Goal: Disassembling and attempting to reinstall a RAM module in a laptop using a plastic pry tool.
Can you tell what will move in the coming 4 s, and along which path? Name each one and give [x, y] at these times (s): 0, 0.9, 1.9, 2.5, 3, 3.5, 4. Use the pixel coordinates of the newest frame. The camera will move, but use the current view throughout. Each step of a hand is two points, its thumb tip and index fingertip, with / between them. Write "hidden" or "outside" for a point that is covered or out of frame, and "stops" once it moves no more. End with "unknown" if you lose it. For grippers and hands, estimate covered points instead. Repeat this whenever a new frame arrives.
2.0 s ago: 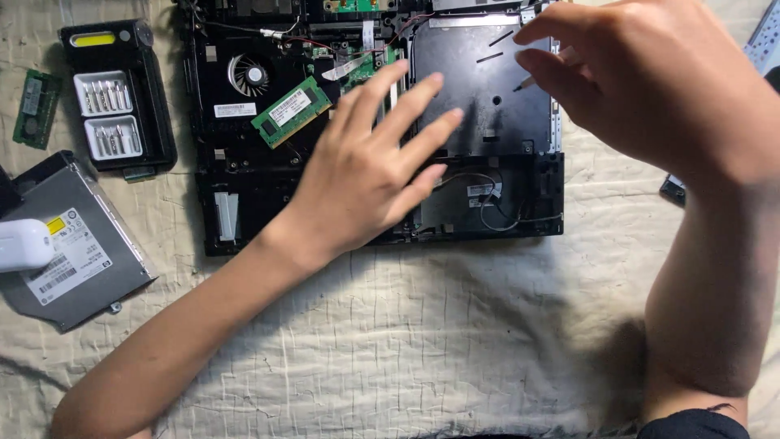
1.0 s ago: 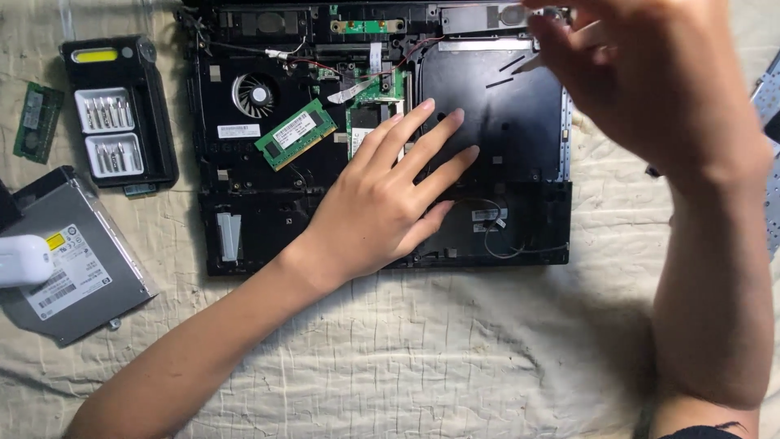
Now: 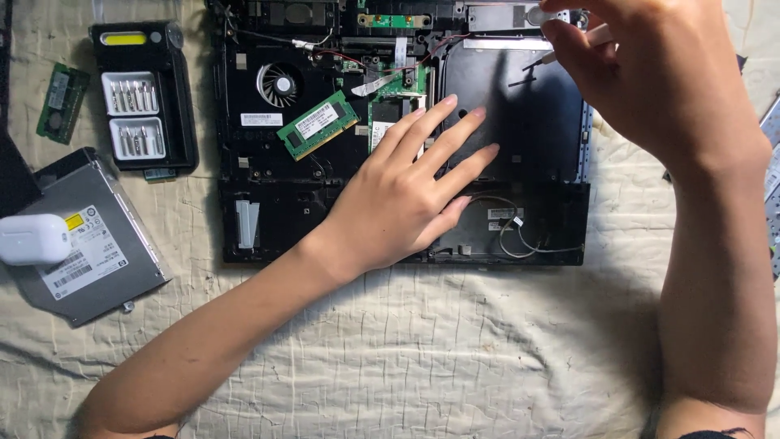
right hand: [566, 34]/[555, 1] [568, 38]/[554, 10] [566, 30]/[556, 15] [565, 33]/[554, 18] [565, 30]/[558, 16] [562, 35]/[548, 18] [571, 36]/[597, 47]

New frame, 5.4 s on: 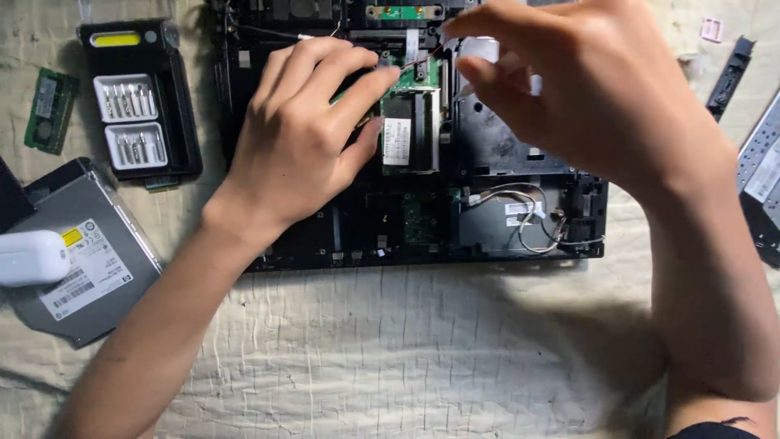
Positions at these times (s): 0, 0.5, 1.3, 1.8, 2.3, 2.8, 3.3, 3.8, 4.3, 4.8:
green RAM module with white label: hidden [319, 116] [416, 129] [437, 185] [362, 97] [292, 178] [292, 178] [292, 178] hidden hidden
green RAM module with grey label and oval sticker: [51, 111] [51, 111] [51, 111] [51, 111] [51, 111] [31, 115] [28, 99] [342, 139] [397, 132] [402, 129]
white pen-shaped screwdriver tool: [512, 73] [550, 57] [617, 28] [622, 7] [603, 41] [591, 72] [573, 90] [580, 95] [534, 85] [533, 89]
left hand: [373, 116]/[389, 70] [324, 124]/[293, 95] [413, 138]/[410, 146] [421, 184]/[424, 200] [353, 132]/[339, 53] [39, 103]/[9, 80] [48, 103]/[17, 86] [322, 159]/[334, 75] [380, 141]/[380, 81] [387, 135]/[371, 94]

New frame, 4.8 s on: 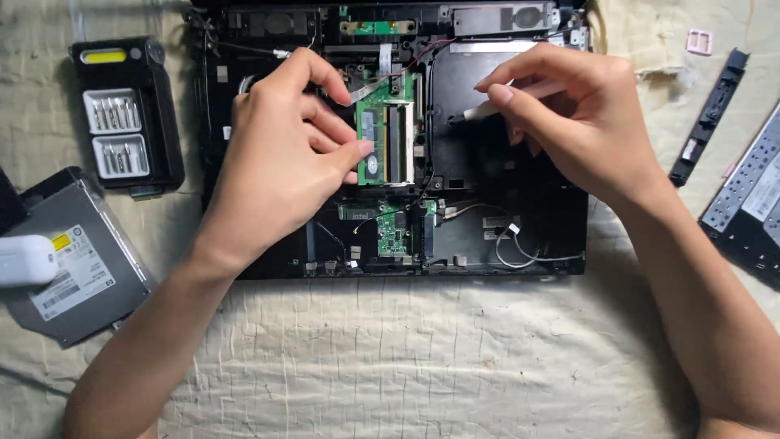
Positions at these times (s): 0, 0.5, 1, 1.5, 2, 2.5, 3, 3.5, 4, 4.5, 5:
green RAM module with white label: hidden hidden hidden hidden [263, 182] [272, 179] [379, 153] [380, 144] [379, 142] [379, 143] [388, 145]
green RAM module with grey label and oval sticker: [373, 144] [366, 140] [373, 143] [379, 142] [358, 137] stops
white pen-shaped screwdriver tool: [512, 101] [504, 103] [505, 108] [502, 109] [498, 106] [500, 110] [497, 110] [493, 115] stops
left hand: [362, 149]/[342, 109] [364, 147]/[338, 127] [348, 149]/[361, 133] [367, 153]/[351, 118] [256, 210]/[236, 140] [263, 202]/[255, 136] [375, 154]/[374, 110] [374, 142]/[342, 111] [374, 145]/[329, 114] [376, 142]/[327, 155] [350, 156]/[351, 176]
right hand: [494, 99]/[488, 90] [489, 103]/[484, 96] [489, 104]/[483, 100] [487, 107]/[481, 102] [487, 103]/[481, 94] [481, 107]/[476, 99] [480, 108]/[476, 102] [480, 111]/[475, 108] [478, 113]/[475, 109] [480, 110]/[475, 107] [480, 106]/[477, 103]

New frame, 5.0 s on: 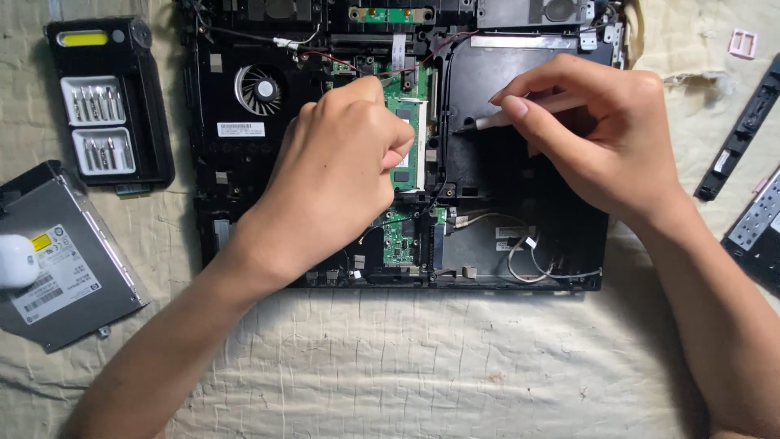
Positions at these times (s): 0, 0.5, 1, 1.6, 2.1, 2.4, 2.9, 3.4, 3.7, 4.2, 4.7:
green RAM module with white label: [405, 148] [402, 144] [401, 146] [403, 150] [405, 150] [405, 149] [401, 148] [399, 150] [389, 145] stops
white earbuds case: [12, 261] [12, 261] [12, 261] [12, 261] [12, 261] [12, 261] [12, 261] [12, 261] [12, 261] [12, 261] outside
left hand: [361, 156]/[362, 180] [347, 132]/[378, 89] [395, 149]/[369, 148] [394, 150]/[376, 162] [397, 152]/[384, 167] [392, 147]/[381, 162] [394, 148]/[345, 131] [393, 148]/[345, 139] [387, 141]/[334, 120] [3, 216]/outside outside
right hand: [509, 107]/[506, 103] [510, 116]/[505, 106] [512, 115]/[506, 110] [512, 118]/[509, 110] [512, 116]/[507, 109] [514, 112]/[509, 108] [509, 112]/[505, 106] [509, 111]/[504, 105] [509, 114]/[506, 109] [518, 98]/[514, 88] [519, 97]/[513, 90]

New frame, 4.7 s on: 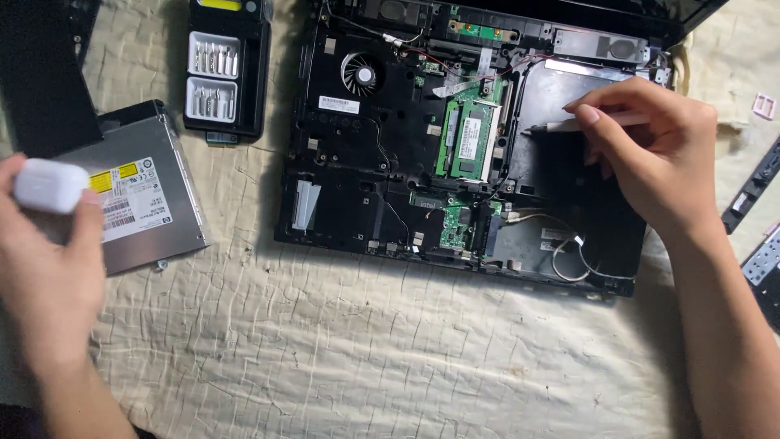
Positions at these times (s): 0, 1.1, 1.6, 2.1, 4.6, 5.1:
white pen-shaped screwdriver tool: [587, 123] [577, 120] [579, 118] [580, 116] [546, 191] [546, 191]
white earbuds case: [51, 187] hidden hidden [10, 200] stops

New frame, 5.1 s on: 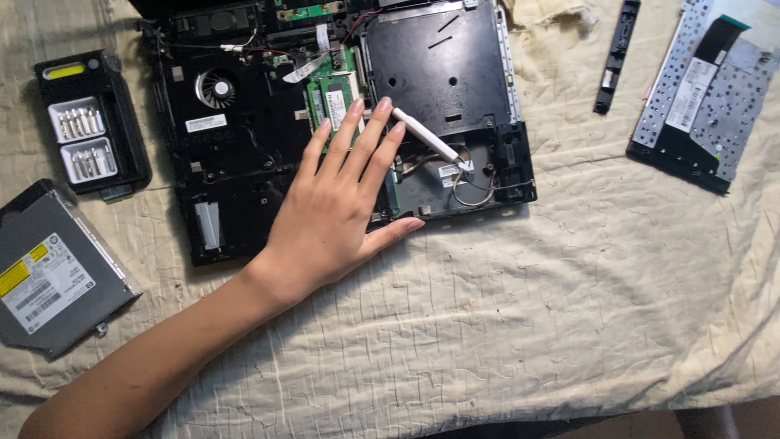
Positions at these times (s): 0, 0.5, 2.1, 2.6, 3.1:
left hand: [425, 220]/[399, 121] [429, 215]/[401, 119] [449, 211]/[401, 97] [438, 209]/[392, 105] [437, 209]/[390, 109]

